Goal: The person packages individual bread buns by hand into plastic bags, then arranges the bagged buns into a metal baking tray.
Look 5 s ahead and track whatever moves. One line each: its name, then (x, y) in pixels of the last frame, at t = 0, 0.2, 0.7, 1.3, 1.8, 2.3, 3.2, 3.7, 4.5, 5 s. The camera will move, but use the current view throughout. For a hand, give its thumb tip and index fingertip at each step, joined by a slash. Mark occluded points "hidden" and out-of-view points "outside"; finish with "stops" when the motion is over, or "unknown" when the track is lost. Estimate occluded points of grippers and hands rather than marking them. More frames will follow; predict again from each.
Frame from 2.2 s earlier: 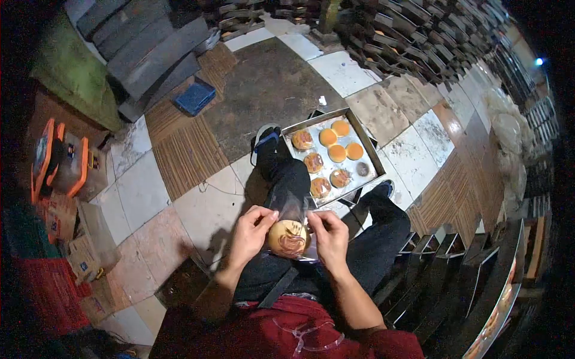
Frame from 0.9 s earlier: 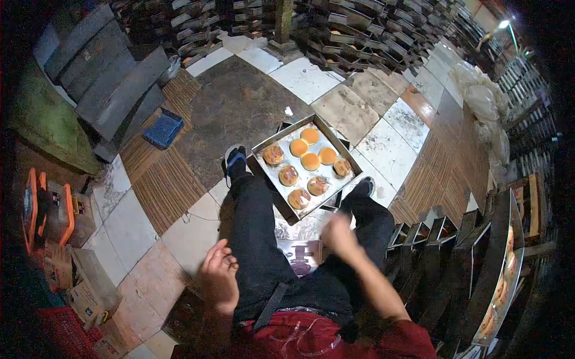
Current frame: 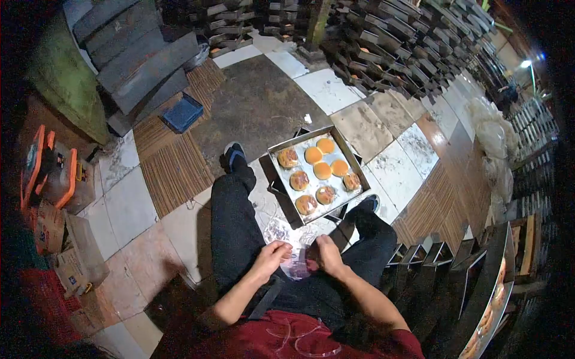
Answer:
round bread bun: (322, 171) (322, 171) (322, 171) (322, 171) (321, 165) (319, 185) (306, 200) (263, 174) (276, 175) (266, 177)
clear printed plastic bag: (297, 259) (295, 259) (300, 260) (309, 215) (282, 175) (291, 180) (287, 195) (263, 185) (278, 180) (268, 182)
left hand: (287, 246)/(290, 249) (284, 245)/(288, 248) (300, 253)/(295, 245) (280, 181)/(278, 170) (270, 140)/(267, 149) (271, 138)/(273, 151) (282, 181)/(279, 164) (236, 178)/(284, 167) (231, 173)/(272, 155) (228, 173)/(259, 157)
right hand: (313, 253)/(317, 243) (317, 254)/(315, 249) (299, 276)/(298, 267) (333, 167)/(331, 167) (326, 137)/(325, 144) (319, 169)/(322, 168) (315, 229)/(327, 205) (284, 264)/(283, 251) (314, 238)/(314, 228) (305, 239)/(304, 224)

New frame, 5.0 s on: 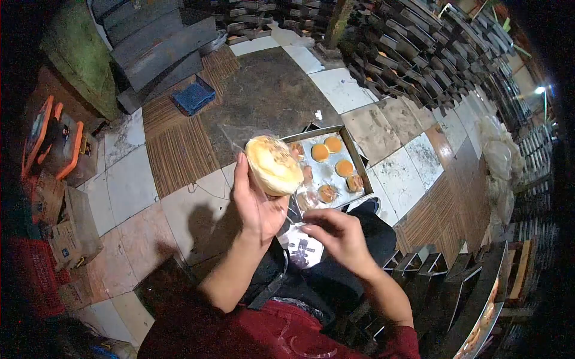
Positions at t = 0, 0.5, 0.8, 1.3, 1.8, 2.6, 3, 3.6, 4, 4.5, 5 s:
round bread bun: (273, 165) (277, 170) (279, 252) (277, 262) (266, 244) (324, 172) stops
clear printed plastic bag: (274, 171) (277, 173) (279, 243) (277, 258) (266, 245) (324, 172) stops
clear printed plastic bag: hidden hidden hidden hidden hidden hidden hidden (292, 249) (295, 243) (295, 224) (308, 170)
left hand: (238, 154)/(271, 142) (241, 164)/(278, 157) (223, 262)/(266, 281) (266, 232)/(263, 231) (248, 234)/(248, 240) (262, 217)/(256, 201) (255, 222)/(261, 218) (266, 228)/(271, 228) (272, 232)/(276, 232) (289, 209)/(296, 208) (285, 174)/(288, 176)
right hand: (307, 230)/(308, 216) (317, 264)/(331, 212) (281, 249)/(287, 226) (290, 237)/(290, 235) (297, 241)/(296, 248) (298, 258)/(296, 251) (301, 260)/(296, 249) (311, 250)/(309, 244) (312, 246)/(312, 240) (285, 256)/(284, 248) (336, 156)/(332, 161)

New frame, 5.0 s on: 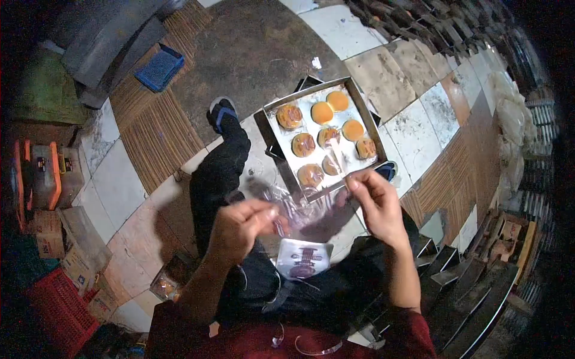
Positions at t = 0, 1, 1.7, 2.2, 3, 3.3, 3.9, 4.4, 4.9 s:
round bread bun: (322, 112) (323, 101) (344, 238) (270, 227) (240, 184) (261, 193) (351, 226) (270, 250) (279, 271)
clear printed plastic bag: (307, 206) (275, 176) (304, 183) (272, 188) (250, 157) (271, 169) (350, 201) (273, 233) (281, 252)
left hand: (273, 214)/(279, 212) (252, 119)/(254, 134) (367, 289)/(340, 210) (210, 274)/(277, 262) (156, 282)/(194, 265) (175, 324)/(216, 306) (330, 353)/(350, 333) (241, 271)/(239, 270) (270, 327)/(264, 323)
right hand: (352, 183)/(346, 186) (330, 99)/(324, 98) (337, 349)/(399, 278) (291, 349)/(301, 350) outside (313, 337)/(316, 321) outside/(380, 287) (277, 269)/(278, 263) (291, 321)/(296, 319)

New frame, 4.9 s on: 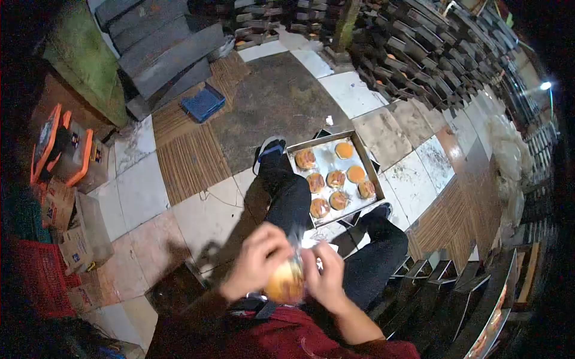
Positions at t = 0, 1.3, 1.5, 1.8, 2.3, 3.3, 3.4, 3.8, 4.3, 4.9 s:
round bread bun: (285, 281) (326, 154) stops
round bread bun: (356, 174) (356, 174) (356, 174) (356, 174) (356, 174) (355, 175) (354, 175) (359, 161) (324, 194) (293, 202)
clear printed plastic bag: (287, 272) (326, 154) stops
clear printed plastic bag: hidden hidden (311, 258) (310, 258) (315, 244) (306, 168) (307, 170) (310, 190) (307, 195) (291, 213)
left hand: (290, 251)/(285, 249) (285, 235)/(293, 230) (287, 237)/(294, 233) (280, 240)/(288, 238) (300, 221)/(305, 216) (287, 166)/(280, 166) (289, 169)/(284, 170) (303, 161)/(301, 165) (319, 176)/(309, 160) (268, 184)/(300, 186)
right hand: (307, 247)/(310, 252) (308, 268)/(310, 258) (306, 279)/(314, 264) (311, 269)/(315, 261) (351, 217)/(371, 201) (354, 169)/(359, 173) (353, 173)/(358, 175) (371, 146)/(360, 147) (299, 257)/(349, 201) (300, 268)/(294, 257)

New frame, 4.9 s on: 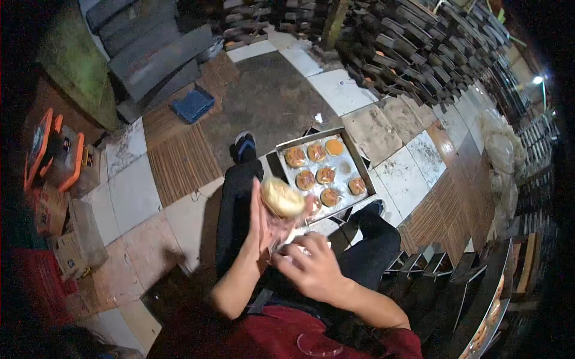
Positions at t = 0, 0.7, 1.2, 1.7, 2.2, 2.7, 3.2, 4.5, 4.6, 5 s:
round bread bun: (282, 197) (273, 171) (348, 201) (274, 260) (282, 281) (273, 249) (348, 164) stops
clear printed plastic bag: (281, 209) (275, 179) (344, 208) (276, 252) (283, 275) (272, 249) (348, 164) stops
clear printed plastic bag: hidden hidden hidden hidden hidden hidden hidden (308, 255) (308, 255) (328, 241)
left hand: (256, 179)/(288, 181) (216, 158)/(256, 134) (322, 233)/(347, 231) (256, 224)/(249, 223) (286, 253)/(276, 256) (250, 239)/(257, 245) (244, 235)/(251, 228) (292, 255)/(294, 259) (293, 251)/(297, 259) (311, 218)/(318, 207)
right hand: (290, 262)/(283, 251) (310, 251)/(312, 242) (341, 254)/(378, 190) (284, 239)/(284, 238) (298, 257)/(301, 258) (289, 258)/(296, 244) (328, 231)/(329, 224) (299, 276)/(300, 271) (320, 258)/(322, 255) (359, 210)/(370, 205)

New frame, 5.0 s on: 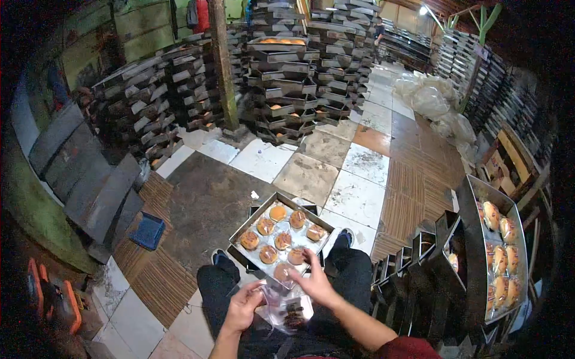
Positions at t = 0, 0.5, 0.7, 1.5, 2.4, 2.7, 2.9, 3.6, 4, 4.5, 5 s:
round bread bun: (278, 213) (278, 213) (278, 213) (272, 214) (249, 247) (240, 238) (223, 258) (185, 255) (207, 262) (283, 294) (250, 316)
clear printed plastic bag: (281, 301) (267, 256) (250, 239) (230, 218) (243, 241) (240, 248) (224, 268) (193, 264) (215, 268) (281, 300) (247, 311)
left hand: (256, 292)/(258, 281) (243, 252)/(237, 261) (229, 232)/(225, 241) (206, 222)/(203, 224) (232, 246)/(239, 223) (216, 246)/(242, 236) (195, 258)/(222, 244) (155, 259)/(175, 236) (175, 260)/(200, 239) outside (231, 304)/(232, 303)
right hand: (293, 266)/(303, 255) (290, 228)/(294, 232) (313, 166)/(306, 179) (271, 208)/(277, 210) (245, 304)/(250, 252) (250, 286)/(244, 275) (249, 310)/(237, 301) (268, 315)/(264, 309) (268, 307)/(270, 301) (290, 286)/(284, 261) (261, 297)/(264, 302)

